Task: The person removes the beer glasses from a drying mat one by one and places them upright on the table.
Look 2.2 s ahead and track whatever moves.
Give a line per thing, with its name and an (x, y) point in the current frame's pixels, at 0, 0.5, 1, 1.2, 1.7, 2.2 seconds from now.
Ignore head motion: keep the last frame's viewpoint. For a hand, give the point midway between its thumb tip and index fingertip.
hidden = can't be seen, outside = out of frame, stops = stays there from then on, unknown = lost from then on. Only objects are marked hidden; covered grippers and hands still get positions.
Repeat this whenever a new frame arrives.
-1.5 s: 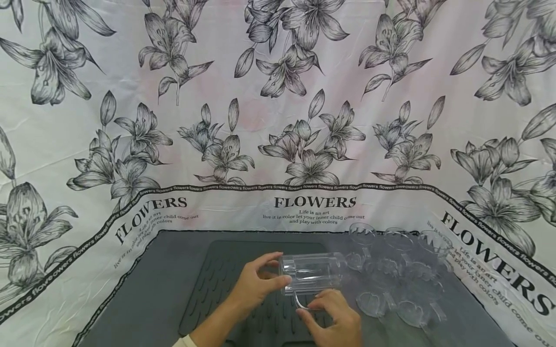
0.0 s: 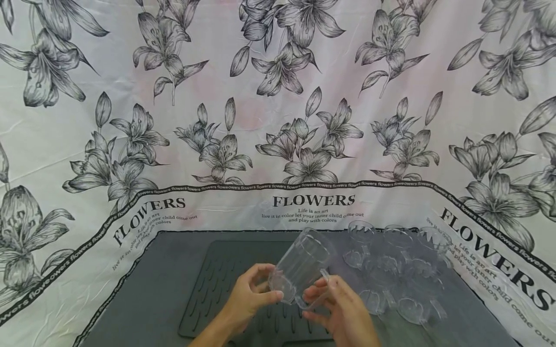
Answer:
clear beer glass with handle: (301, 267) (297, 268) (318, 263) (330, 260) (367, 252) (410, 254)
left hand: (284, 278) (281, 281) (250, 281) (240, 287) (222, 301) (209, 311)
right hand: (327, 279) (317, 287) (336, 284) (347, 282) (387, 275) (428, 280)

